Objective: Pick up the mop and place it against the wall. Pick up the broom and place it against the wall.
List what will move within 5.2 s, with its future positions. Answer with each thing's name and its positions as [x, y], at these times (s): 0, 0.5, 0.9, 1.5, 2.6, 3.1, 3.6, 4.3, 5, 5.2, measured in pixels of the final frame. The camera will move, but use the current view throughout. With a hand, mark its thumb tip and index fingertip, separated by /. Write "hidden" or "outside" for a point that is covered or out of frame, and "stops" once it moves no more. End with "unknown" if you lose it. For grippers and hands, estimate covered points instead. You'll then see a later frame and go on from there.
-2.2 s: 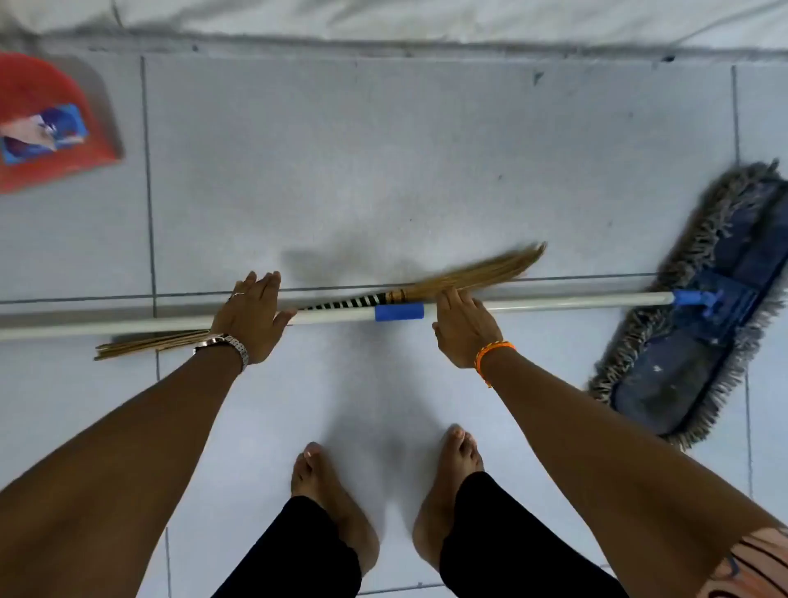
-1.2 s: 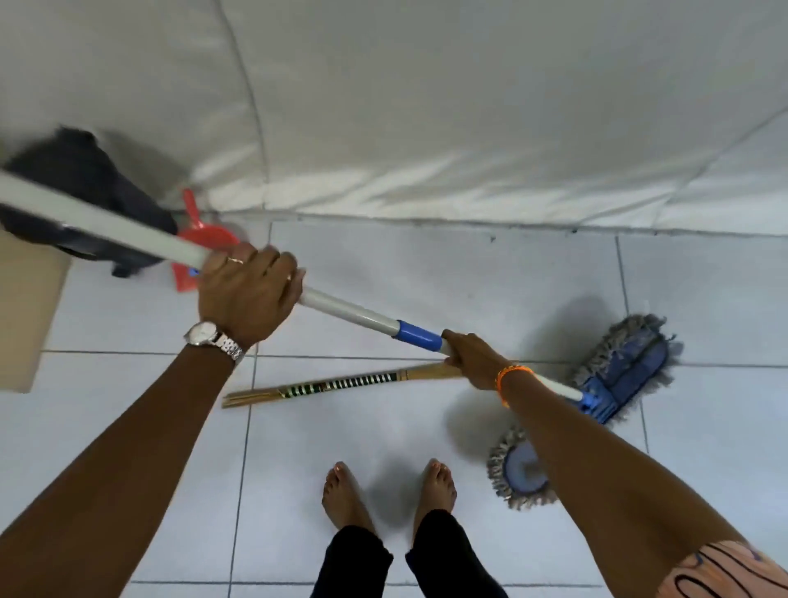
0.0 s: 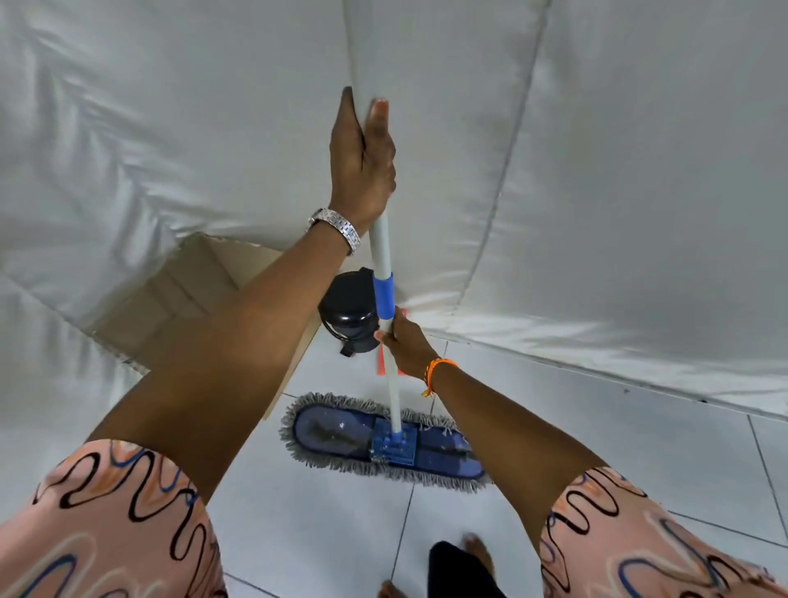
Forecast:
blue flat mop with white handle: [384, 297] [278, 261] [216, 227] [203, 216] [249, 216] [260, 214] [237, 197] [241, 207] stops
left hand: [379, 104]/[379, 126] [233, 90]/[236, 109] [175, 74]/[179, 90] [157, 106]/[162, 116] [220, 131]/[221, 136] [235, 143]/[234, 144] [214, 165]/[211, 161] [312, 321]/[312, 321] [413, 403]/[406, 403] [443, 403]/[437, 405]
right hand: [380, 333]/[382, 327] [272, 292]/[278, 280] [212, 253]/[218, 248] [198, 228]/[206, 227] [240, 223]/[243, 225] [249, 225]/[259, 226] [250, 233]/[255, 238] [334, 406]/[342, 408] [532, 513]/[543, 513] [568, 513]/[575, 509]

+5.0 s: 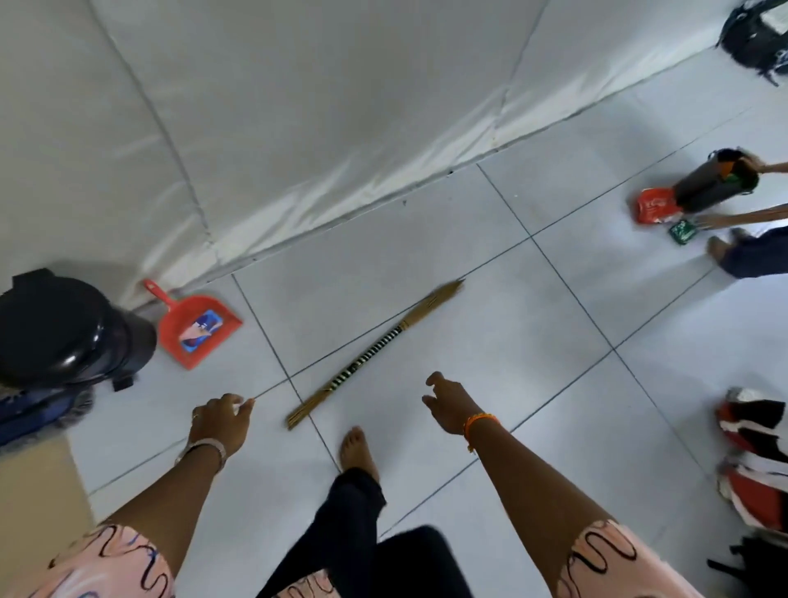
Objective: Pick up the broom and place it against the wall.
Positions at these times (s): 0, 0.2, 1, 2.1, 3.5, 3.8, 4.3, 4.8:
straw broom with striped grip: [373, 350] [373, 350] [369, 357] [290, 294] outside outside outside outside
left hand: [249, 402]/[242, 405] [280, 373]/[276, 378] [325, 375]/[325, 394] [189, 235]/[182, 234] unknown
right hand: [426, 397]/[431, 386] [446, 365]/[446, 355] [379, 354]/[372, 340] [316, 306]/[308, 295] outside outside outside outside

